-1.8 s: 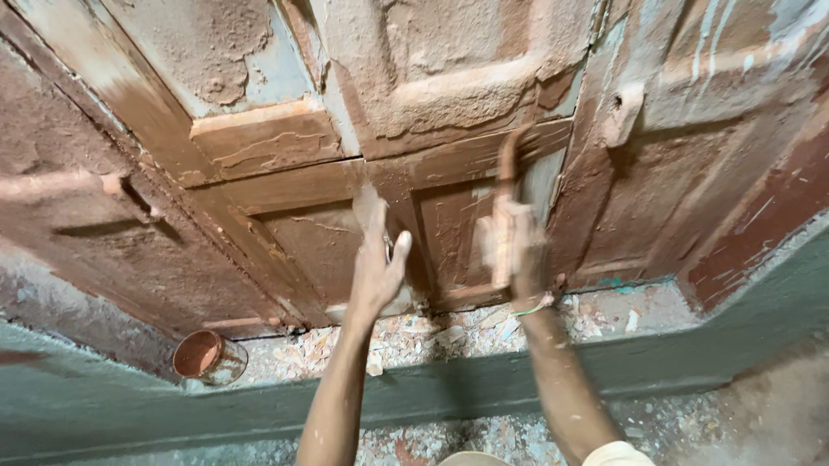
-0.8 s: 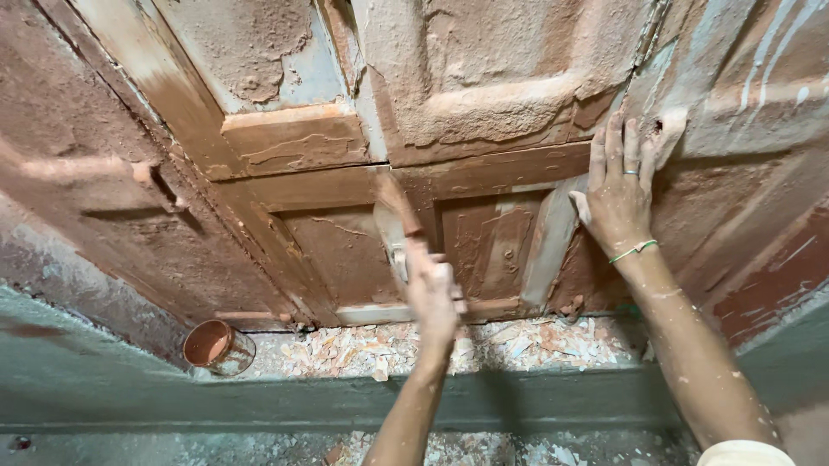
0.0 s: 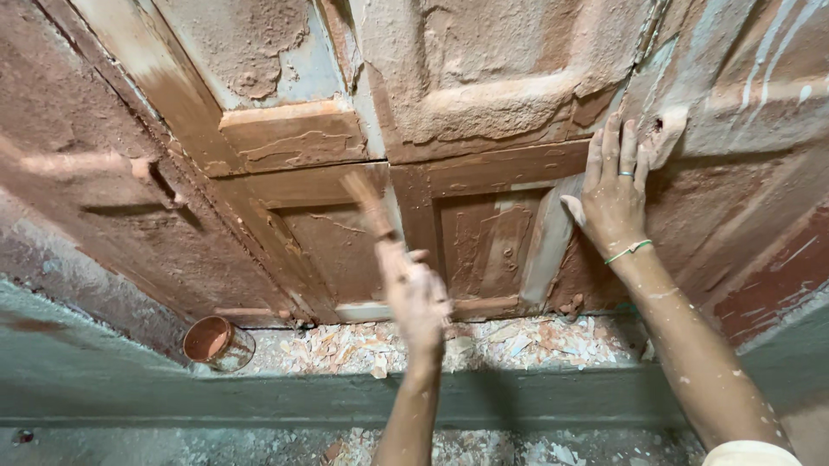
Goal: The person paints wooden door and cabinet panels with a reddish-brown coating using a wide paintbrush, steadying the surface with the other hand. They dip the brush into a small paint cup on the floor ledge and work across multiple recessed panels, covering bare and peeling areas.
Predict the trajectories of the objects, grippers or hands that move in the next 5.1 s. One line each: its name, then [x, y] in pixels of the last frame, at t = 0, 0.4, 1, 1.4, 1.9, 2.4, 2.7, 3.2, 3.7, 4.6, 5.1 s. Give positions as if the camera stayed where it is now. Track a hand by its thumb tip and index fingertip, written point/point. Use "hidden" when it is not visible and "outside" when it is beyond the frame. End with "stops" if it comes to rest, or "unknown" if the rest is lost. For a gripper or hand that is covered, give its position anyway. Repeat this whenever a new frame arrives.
wide wooden-handled paintbrush: [385, 232] [507, 209] [525, 212] [385, 224] [538, 228] [403, 237] [525, 248] [377, 255] [451, 255] [443, 352] [447, 319]
left hand: [421, 265]/[404, 240] [510, 250]/[511, 222] [524, 259]/[517, 226] [404, 261]/[385, 233] [528, 268]/[525, 234] [432, 267]/[416, 249] [512, 286]/[512, 261] [403, 274]/[392, 262] [458, 287]/[453, 266] [445, 367]/[438, 357] [438, 356]/[436, 338]
right hand: [562, 203]/[601, 132] [576, 203]/[603, 131] [569, 206]/[601, 133] [567, 207]/[601, 134] [575, 206]/[603, 133] [563, 208]/[599, 134] [570, 207]/[599, 132] [566, 207]/[601, 133] [572, 207]/[600, 132] [569, 208]/[605, 133] [476, 362]/[476, 328]

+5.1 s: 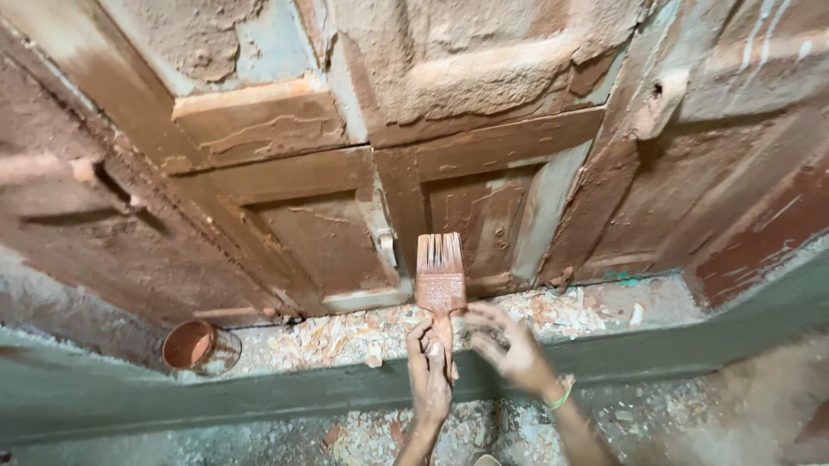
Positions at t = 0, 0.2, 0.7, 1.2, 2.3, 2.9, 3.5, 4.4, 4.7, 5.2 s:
wide wooden-handled paintbrush: [440, 303] [465, 302] [499, 296] [566, 197] [520, 304] [530, 248] [530, 236] [515, 212] [491, 245] [455, 239]
left hand: [435, 342]/[431, 323] [451, 337]/[452, 320] [490, 337]/[488, 314] [571, 252]/[552, 227] [527, 321]/[516, 315] [541, 291]/[526, 273] [540, 277]/[523, 255] [522, 260]/[506, 235] [496, 290]/[485, 270] [456, 288]/[446, 263]
right hand: [473, 344]/[471, 309] [475, 365]/[470, 348] [505, 352]/[507, 330] [575, 239]/[562, 236] [526, 313]/[519, 306] [542, 281]/[533, 264] [539, 266]/[529, 250] [525, 249]/[520, 226] [501, 280]/[496, 262] [464, 276]/[453, 262]

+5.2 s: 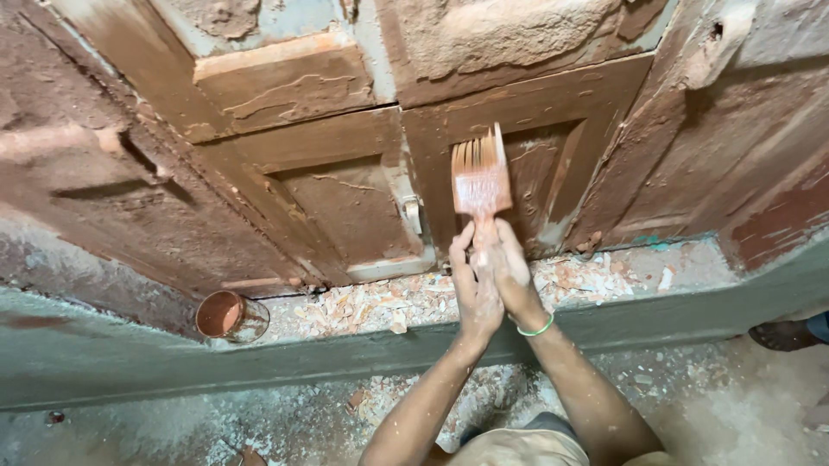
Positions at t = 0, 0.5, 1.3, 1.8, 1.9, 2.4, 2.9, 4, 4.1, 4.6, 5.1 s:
wide wooden-handled paintbrush: [482, 205] [460, 293] [415, 267] [323, 223] [300, 207] [341, 299] [275, 242] [252, 314] [249, 312] [250, 305] [302, 285]
left hand: [483, 254]/[471, 229] [468, 302]/[463, 297] [419, 290]/[414, 283] [316, 268]/[319, 245] [293, 256]/[297, 230] [343, 315]/[343, 304] [277, 280]/[275, 257] [260, 347]/[227, 329] [263, 352]/[233, 336] [270, 363]/[247, 345] [247, 332]/[222, 312]
right hand: [492, 243]/[479, 228] [462, 296]/[452, 291] [414, 281]/[406, 274] [326, 253]/[321, 245] [305, 244]/[301, 232] [336, 303]/[335, 299] [278, 266]/[272, 256] [259, 315]/[246, 318] [246, 316]/[246, 313] [252, 301]/[255, 292] [333, 279]/[324, 278]

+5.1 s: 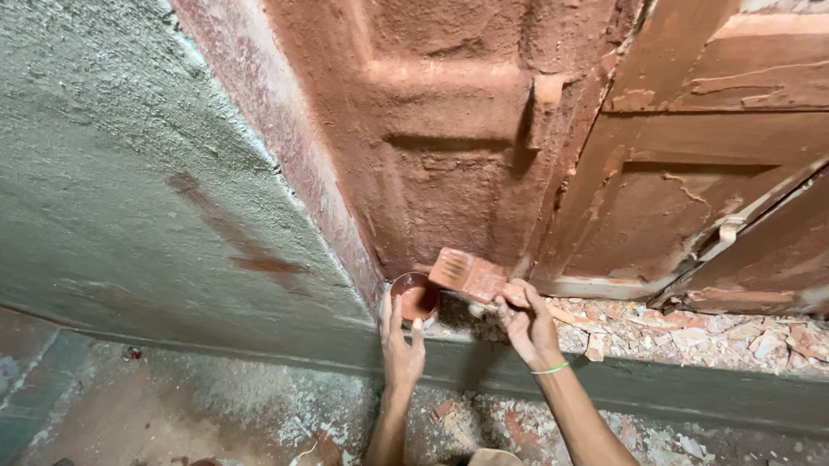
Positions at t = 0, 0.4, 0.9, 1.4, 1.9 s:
wide wooden-handled paintbrush: [487, 283] [589, 243] [806, 168] [808, 69] outside
left hand: [418, 320]/[396, 292] [441, 253]/[421, 213] [564, 132]/[552, 49] [551, 14]/outside [556, 35]/outside
right hand: [527, 285]/[512, 282] [637, 271]/[627, 247] outside [809, 105]/[801, 72] outside

